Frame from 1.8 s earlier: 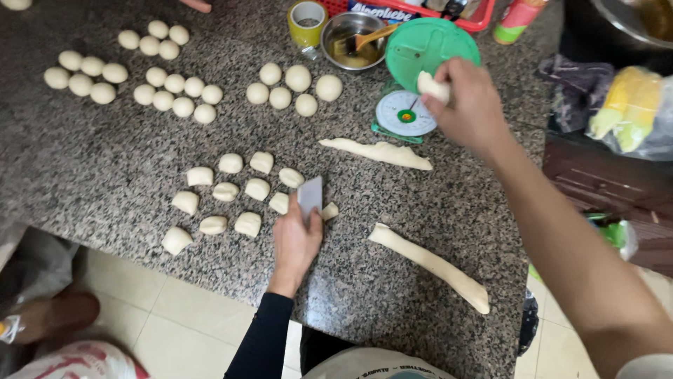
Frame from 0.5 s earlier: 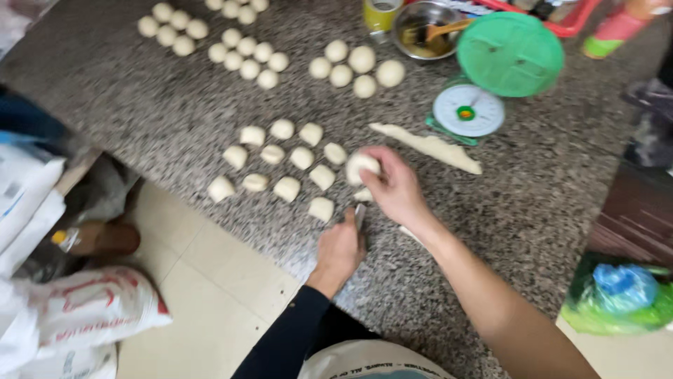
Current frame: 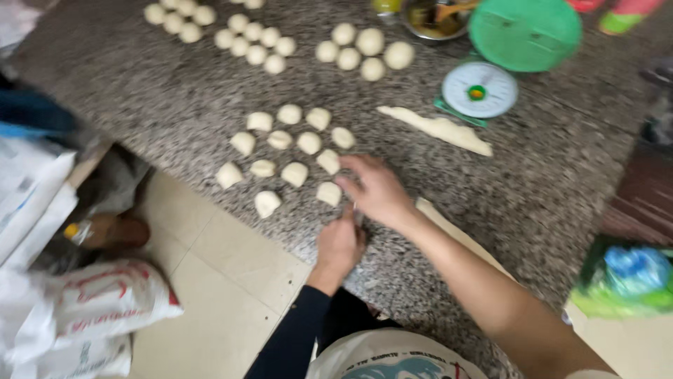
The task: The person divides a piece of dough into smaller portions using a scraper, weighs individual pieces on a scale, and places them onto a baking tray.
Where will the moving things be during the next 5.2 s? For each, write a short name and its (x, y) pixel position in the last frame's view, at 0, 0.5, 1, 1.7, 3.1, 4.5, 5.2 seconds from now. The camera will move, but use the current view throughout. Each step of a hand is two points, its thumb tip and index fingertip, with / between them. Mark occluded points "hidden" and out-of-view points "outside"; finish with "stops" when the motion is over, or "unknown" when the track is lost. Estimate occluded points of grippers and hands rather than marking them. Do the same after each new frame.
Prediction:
white plastic dough scraper: (357, 216) (428, 206) (450, 220) (397, 201) (364, 165) hidden (399, 207)
long thick dough strip: (457, 234) (513, 249) (532, 259) hidden (481, 255) stops
cut dough piece: hidden hidden (435, 210) (425, 203) (487, 98) (324, 163) (303, 210)
left hand: (359, 231)/(352, 221) (419, 222)/(418, 200) (444, 239)/(440, 224) (384, 221)/(387, 193) (366, 173)/(356, 154) (377, 231)/(375, 219) (393, 224)/(387, 200)
right hand: (340, 181)/(343, 161) (441, 237)/(453, 220) (447, 240)/(449, 222) (414, 212)/(420, 189) (491, 105)/(504, 85) (331, 166)/(330, 146) (457, 262)/(482, 239)

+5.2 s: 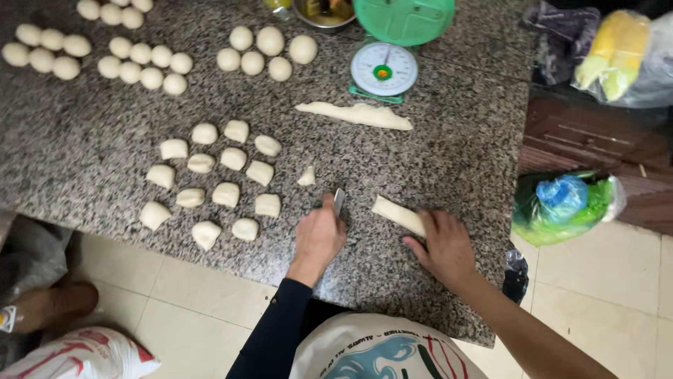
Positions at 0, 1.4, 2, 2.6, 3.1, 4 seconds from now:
white plastic dough scraper: (339, 202) (374, 195) (372, 192) (338, 181) (330, 162) (286, 168)
long thick dough strip: (419, 225) (383, 204) (379, 204) (398, 214) stops
cut dough piece: hidden (356, 186) (356, 186) (415, 62) (429, 28) (403, 52)
left hand: (337, 220)/(326, 198) (362, 216)/(361, 201) (359, 213)/(363, 186) (336, 201)/(328, 180) (329, 175)/(317, 154) (287, 180)/(277, 157)
right hand: (405, 238)/(421, 210) (380, 208)/(374, 195) (373, 212)/(374, 190) (406, 81)/(419, 37) (426, 42)/outside (389, 68)/(408, 38)

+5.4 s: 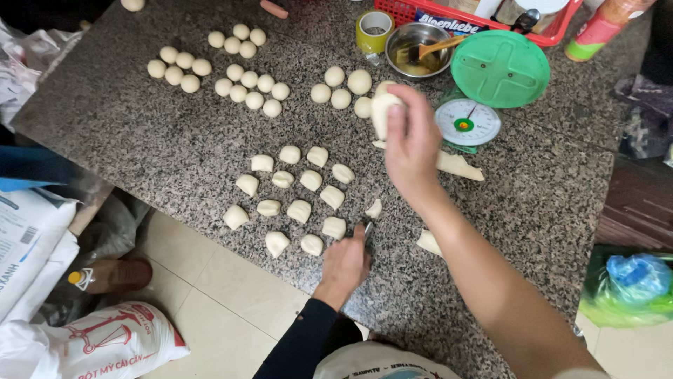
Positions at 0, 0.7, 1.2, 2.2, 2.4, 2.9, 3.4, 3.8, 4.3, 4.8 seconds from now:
white plastic dough scraper: (368, 230) (443, 238) (461, 249) (411, 231) (424, 221) (423, 219) (395, 214) (340, 190) (326, 187) (398, 227)
long thick dough strip: (430, 243) (463, 258) (467, 263) (478, 273) (478, 273) (478, 273) (478, 273) (478, 273) (478, 273) (471, 260)
cut dough piece: (385, 112) (354, 149) stops
cut dough piece: hidden hidden (446, 239) (504, 146) (545, 93) (537, 94) (537, 94) (520, 88) (388, 168) (388, 168)
left hand: (360, 253)/(356, 227) (436, 256)/(432, 236) (449, 269)/(448, 249) (402, 251)/(399, 225) (414, 241)/(411, 219) (418, 234)/(413, 207) (392, 229)/(386, 206) (346, 196)/(341, 176) (332, 193)/(331, 172) (400, 233)/(397, 212)
right hand: (392, 115)/(391, 96) (450, 269)/(463, 242) (459, 269)/(461, 250) (493, 161)/(511, 128) (535, 106)/(554, 63) (553, 114)/(597, 72) (537, 110)/(582, 68) (507, 92)/(535, 70) (394, 193)/(412, 170) (453, 261)/(471, 251)

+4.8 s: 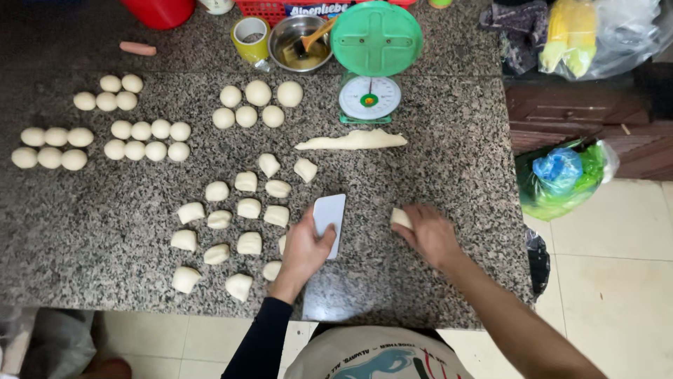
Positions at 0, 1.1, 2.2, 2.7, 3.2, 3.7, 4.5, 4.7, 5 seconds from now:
white plastic dough scraper: (329, 221) (371, 212) (337, 198) (331, 206) (305, 191) (290, 189) (315, 208) stops
long thick dough strip: (404, 219) (379, 222) (379, 231) stops
cut dough piece: hidden (357, 208) (396, 63) (390, 54) (390, 54) (383, 55) (340, 216) (332, 222) (338, 224)
left hand: (332, 226)/(323, 207) (371, 237)/(363, 213) (339, 215)/(324, 193) (334, 218)/(319, 195) (309, 200)/(300, 181) (295, 194)/(285, 176) (317, 223)/(304, 205) (325, 222)/(306, 209) (320, 220)/(304, 203)
right hand: (391, 226)/(403, 210) (377, 229)/(374, 213) (391, 79)/(400, 36) (401, 69)/(411, 20) (405, 74)/(426, 34) (376, 60)/(394, 18) (337, 218)/(333, 212) (338, 227)/(321, 211) (333, 231)/(323, 208)

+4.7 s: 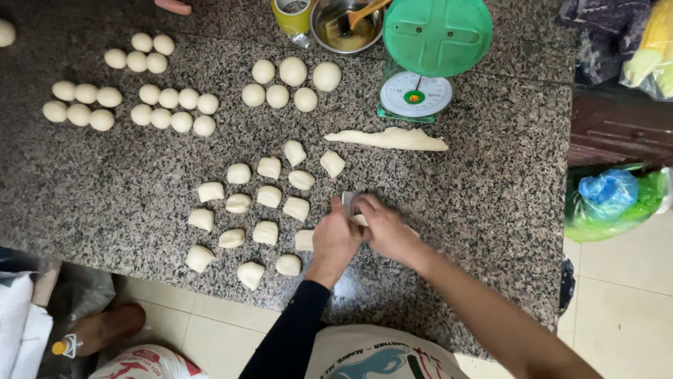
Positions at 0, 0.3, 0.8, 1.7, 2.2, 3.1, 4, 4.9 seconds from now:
white plastic dough scraper: (348, 205) (348, 204) (344, 251) (379, 199) (396, 199) (426, 199) (367, 193) (340, 195)
long thick dough strip: (413, 232) (413, 232) (413, 232) (404, 207) (403, 204) hidden (402, 220) (402, 220)
cut dough piece: (361, 220) (367, 222) (337, 183) (330, 196) stops
cut dough piece: hidden hidden hidden hidden hidden (401, 199) (470, 58) (461, 56)
left hand: (355, 223)/(337, 204) (350, 220)/(336, 198) (342, 265)/(329, 241) (377, 219)/(370, 193) (382, 212)/(384, 184) (415, 217)/(418, 196) (365, 209)/(356, 185) (343, 209)/(330, 185)
right hand: (367, 229)/(353, 209) (363, 233)/(355, 206) (336, 187)/(346, 159) (401, 223)/(421, 192) (407, 221)/(417, 202) (409, 228)/(416, 207) (460, 76)/(482, 25) (457, 70)/(472, 41)

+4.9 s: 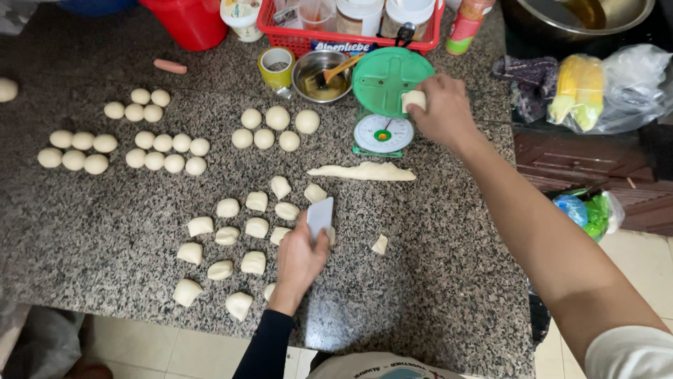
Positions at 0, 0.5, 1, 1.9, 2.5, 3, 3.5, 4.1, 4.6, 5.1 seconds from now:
white plastic dough scraper: (320, 219) (327, 233) (335, 231) (286, 260) (304, 235) (295, 223) (312, 138) (326, 147) (339, 221) (358, 254)
long thick dough strip: (380, 244) (380, 244) (380, 244) (380, 244) (344, 243) (374, 217) (393, 203) stops
tapered ragged dough strip: (363, 172) (363, 172) (363, 172) (363, 172) (363, 172) (363, 172) (362, 168) (360, 171) (390, 239) (391, 241)
cut dough piece: (413, 101) (353, 220) (348, 255) (228, 174) stops
left hand: (322, 231)/(310, 211) (326, 247)/(316, 230) (335, 245)/(325, 221) (285, 281)/(271, 254) (306, 250)/(295, 233) (301, 228)/(289, 212) (305, 148)/(304, 134) (329, 147)/(327, 134) (340, 236)/(331, 219) (356, 248)/(348, 235)
right hand: (411, 110)/(419, 88) (347, 221)/(343, 206) (350, 266)/(339, 228) (234, 163)/(244, 125) (344, 250)/(340, 243) (377, 229)/(367, 214) (366, 179)/(374, 148) (348, 168)/(350, 161) (388, 261)/(399, 222) (376, 252)/(385, 222)

